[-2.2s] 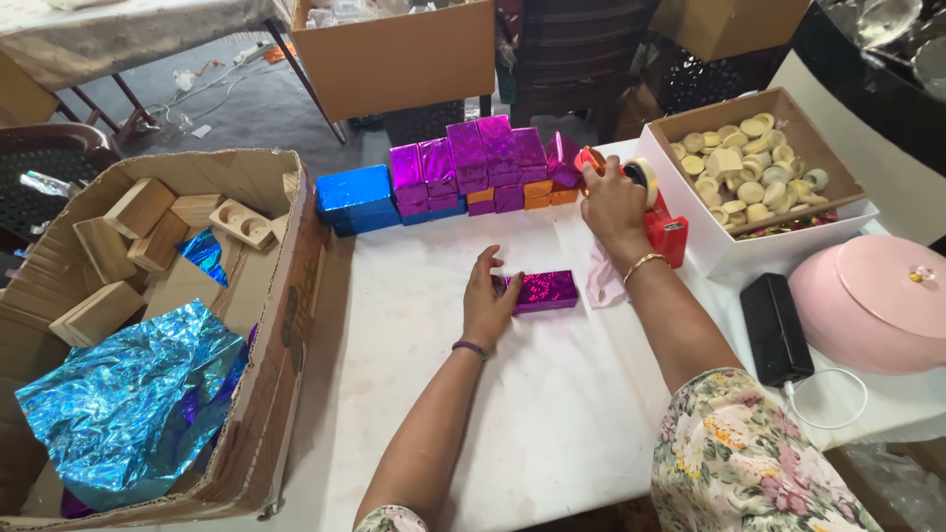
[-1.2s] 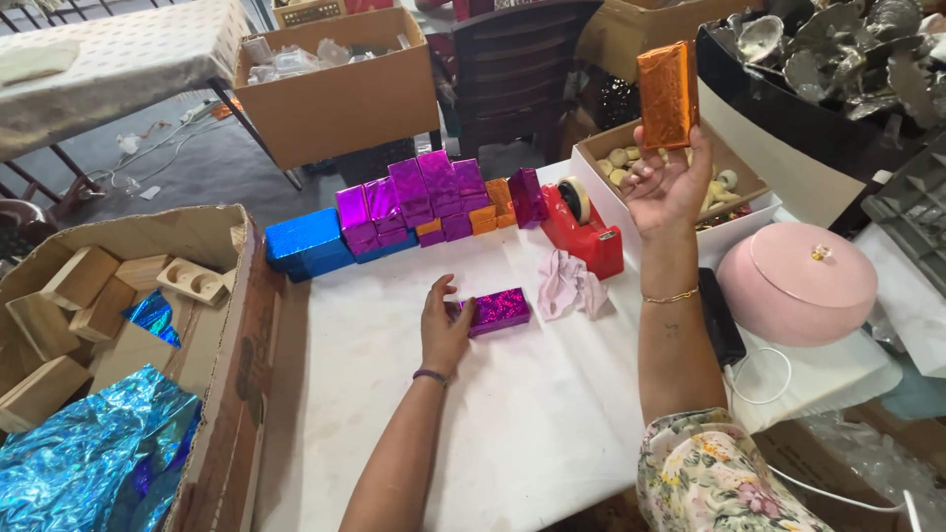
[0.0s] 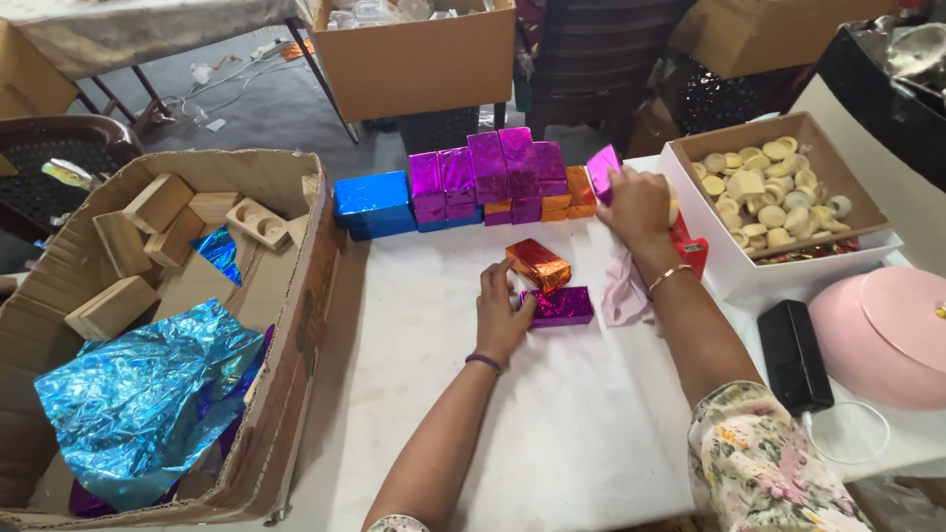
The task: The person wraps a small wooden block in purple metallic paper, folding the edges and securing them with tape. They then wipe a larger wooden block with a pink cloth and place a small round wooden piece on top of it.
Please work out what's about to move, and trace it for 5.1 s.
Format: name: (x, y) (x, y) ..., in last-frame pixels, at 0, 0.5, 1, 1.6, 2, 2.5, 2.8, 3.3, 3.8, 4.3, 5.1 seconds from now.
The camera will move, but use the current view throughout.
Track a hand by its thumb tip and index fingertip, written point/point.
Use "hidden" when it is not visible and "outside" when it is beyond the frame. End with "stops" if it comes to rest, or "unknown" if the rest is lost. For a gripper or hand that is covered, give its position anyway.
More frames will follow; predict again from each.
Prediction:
purple foil-wrapped block: (557, 306) (560, 307) (560, 306) (563, 306) (563, 307) (564, 307) (561, 311) (552, 147) stops
orange foil-wrapped block: (538, 265) (538, 265) (562, 230) (581, 166) stops
purple foil-wrapped block: (603, 171) (580, 178) (590, 196) stops
left hand: (530, 296)/(511, 258) (532, 295)/(505, 253) (533, 290)/(505, 253) (539, 290)/(510, 251) (541, 292)/(517, 256) (535, 290)/(516, 255) (527, 280)/(506, 255) (527, 274)/(509, 252) (524, 280)/(508, 257) (533, 315)/(525, 293) (564, 363)/(558, 336)
right hand: (595, 205)/(607, 176) (585, 203)/(591, 169) (559, 245)/(575, 213) (594, 141)/(591, 141) (559, 178)/(567, 139) (552, 197)/(549, 165) (578, 332)/(561, 291) (553, 147)/(564, 136) (577, 188)/(550, 179) outside (623, 302)/(623, 289)

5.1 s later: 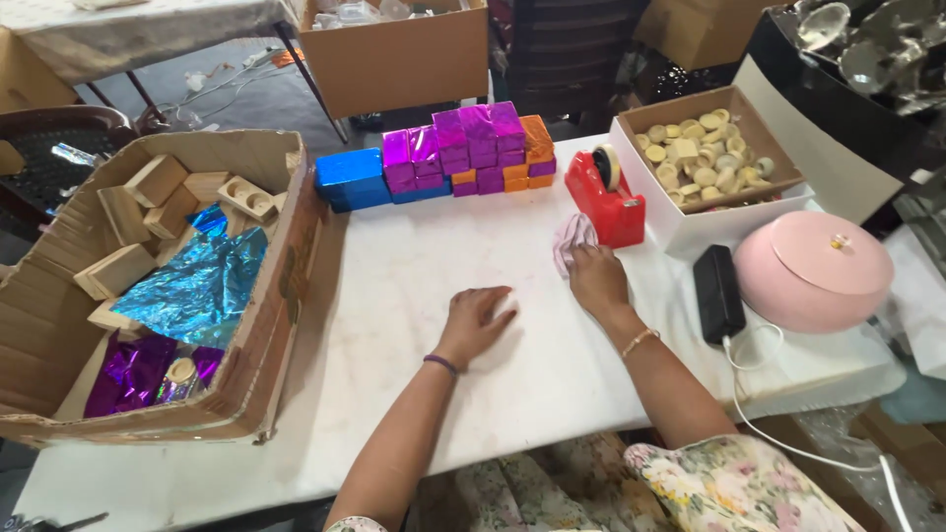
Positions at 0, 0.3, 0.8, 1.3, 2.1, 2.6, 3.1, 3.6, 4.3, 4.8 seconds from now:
pink cloth: (573, 242) (561, 267) (556, 268) (541, 272) (541, 280) (542, 283) (538, 274) (551, 261) (526, 260) (490, 254)
wooden block with swivel lid: (112, 316) (112, 316) (112, 316) (112, 316) (88, 360) (75, 363) (260, 304) (481, 234) stops
left hand: (513, 316)/(508, 293) (506, 294)/(463, 243) (522, 307)/(505, 256) (438, 279)/(436, 252) (78, 348)/(42, 318) (123, 378)/(61, 335) (47, 295)/(13, 271) (467, 219)/(470, 214) (469, 229)/(493, 230) (465, 235)/(480, 228)
right hand: (571, 263)/(571, 253) (549, 263)/(572, 234) (549, 269)/(560, 238) (538, 282)/(541, 248) (540, 290)/(540, 260) (540, 292)/(538, 260) (548, 281)/(532, 258) (559, 256)/(545, 236) (547, 264)/(526, 241) (508, 259)/(495, 248)

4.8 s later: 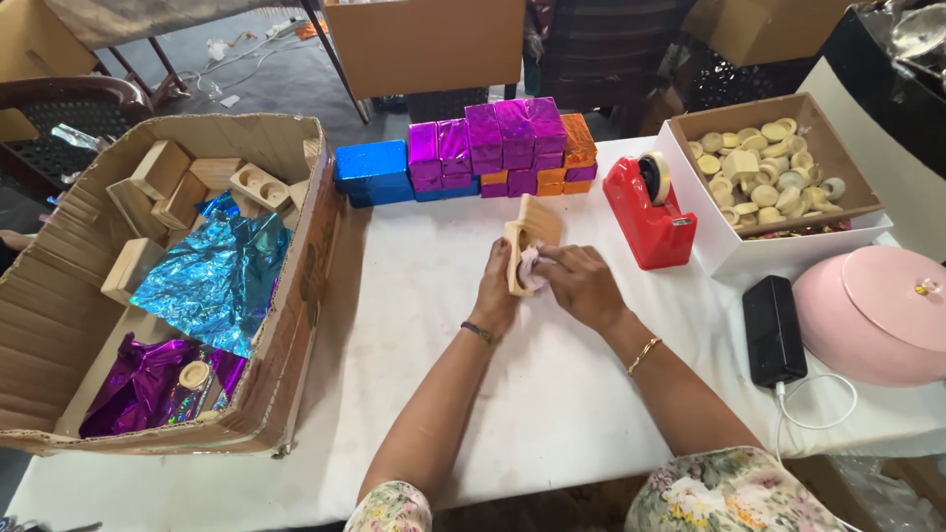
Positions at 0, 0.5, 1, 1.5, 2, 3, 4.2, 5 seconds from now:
pink cloth: (532, 269) (537, 256) (536, 271) (540, 291) (534, 271) (536, 272) (532, 287) (535, 305)
wooden block with swivel lid: (528, 247) (521, 291) (519, 301) (516, 298) (514, 279) (514, 259) (502, 251) (515, 260)
left hand: (503, 244)/(519, 236) (512, 256)/(532, 245) (504, 250)/(517, 253) (497, 252)/(523, 258) (508, 263)/(517, 250) (539, 257)/(534, 241) (520, 260)/(498, 226) (537, 256)/(533, 245)
right hand: (550, 274)/(537, 262) (546, 270)/(539, 253) (542, 281)/(535, 264) (532, 273)/(535, 278) (524, 283)/(530, 259) (536, 287)/(525, 274) (544, 295)/(523, 272) (542, 299)/(530, 287)

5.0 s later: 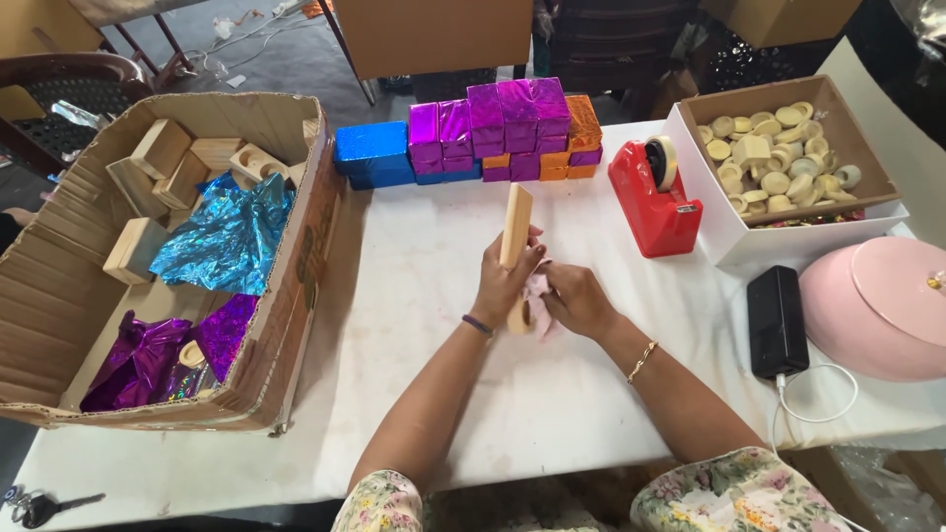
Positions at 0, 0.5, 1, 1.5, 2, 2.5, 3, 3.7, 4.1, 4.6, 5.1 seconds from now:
pink cloth: (538, 296) (536, 290) (541, 316) (551, 321) (542, 315) (544, 300) (544, 283) (540, 328) (543, 260) (554, 336) (551, 329)
wooden block with swivel lid: (517, 251) (518, 253) (524, 247) (549, 265) (532, 242) (533, 247) (511, 227) (532, 254) (521, 240) (567, 260) (560, 249)
left hand: (541, 246)/(538, 235) (528, 237)/(539, 252) (556, 257)/(534, 243) (573, 275)/(541, 245) (560, 252)/(544, 241) (557, 257)/(536, 237) (522, 241)/(526, 232) (557, 267)/(530, 240) (520, 238)/(534, 230) (585, 289)/(553, 241) (580, 279)/(552, 236)
right hand: (546, 290)/(534, 277) (545, 285)/(536, 266) (532, 284)/(531, 262) (542, 279)/(535, 275) (544, 291)/(536, 277) (547, 286)/(547, 274) (549, 289)/(542, 277) (542, 298)/(530, 282) (549, 280)/(545, 267) (556, 286)/(553, 269) (553, 282)/(543, 271)

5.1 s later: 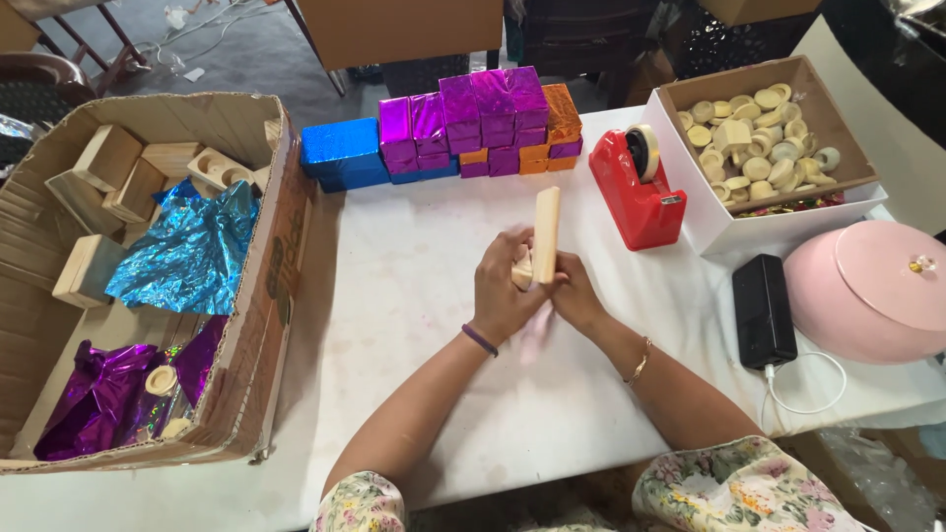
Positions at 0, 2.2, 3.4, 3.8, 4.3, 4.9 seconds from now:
pink cloth: (535, 325) (538, 298) (527, 265) (520, 267) (528, 270) (533, 298)
wooden block with swivel lid: (541, 245) (523, 259) (519, 254) (504, 244) (516, 269) (512, 251)
left hand: (562, 275)/(533, 232) outside/(679, 473) (506, 234)/(538, 232) (493, 237)/(497, 225) (508, 236)/(525, 237) (527, 252)/(512, 233)
right hand: (535, 278)/(524, 267) (536, 260)/(521, 232) (526, 271)/(525, 254) (526, 276)/(514, 257) (535, 277)/(516, 261) (526, 277)/(519, 267)

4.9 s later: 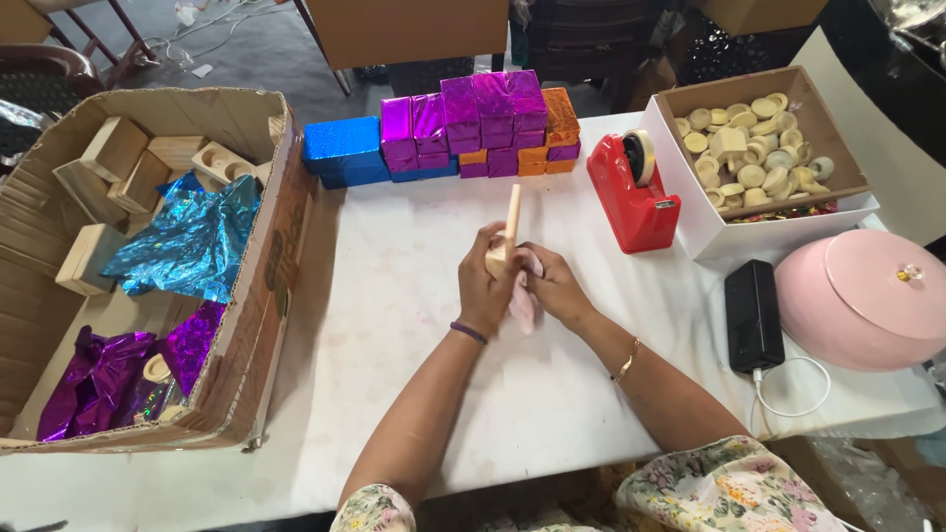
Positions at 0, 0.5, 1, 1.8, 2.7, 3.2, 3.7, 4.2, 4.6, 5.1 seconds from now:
pink cloth: (525, 291) (536, 297) (523, 286) (503, 281) (496, 259) (501, 270) (512, 276) (538, 280) (494, 281) (518, 285)
wooden block with swivel lid: (506, 244) (518, 248) (511, 249) (470, 233) (487, 245) (497, 244) (508, 248) (480, 248) (479, 237) (486, 241)
left hand: (520, 245)/(506, 227) (534, 253)/(518, 243) (514, 238)/(521, 239) (466, 226)/(480, 227) (477, 228)/(490, 229) (496, 233)/(503, 224) (509, 241)/(517, 237) (474, 225)/(483, 228) (460, 224)/(480, 226) (505, 244)/(488, 223)
right hand: (518, 271)/(513, 261) (529, 269)/(521, 268) (527, 276)/(519, 255) (513, 295)/(497, 283) (514, 288)/(501, 275) (516, 290)/(500, 265) (513, 291)/(519, 276) (545, 291)/(536, 263) (514, 297)/(499, 281) (518, 284)/(510, 281)

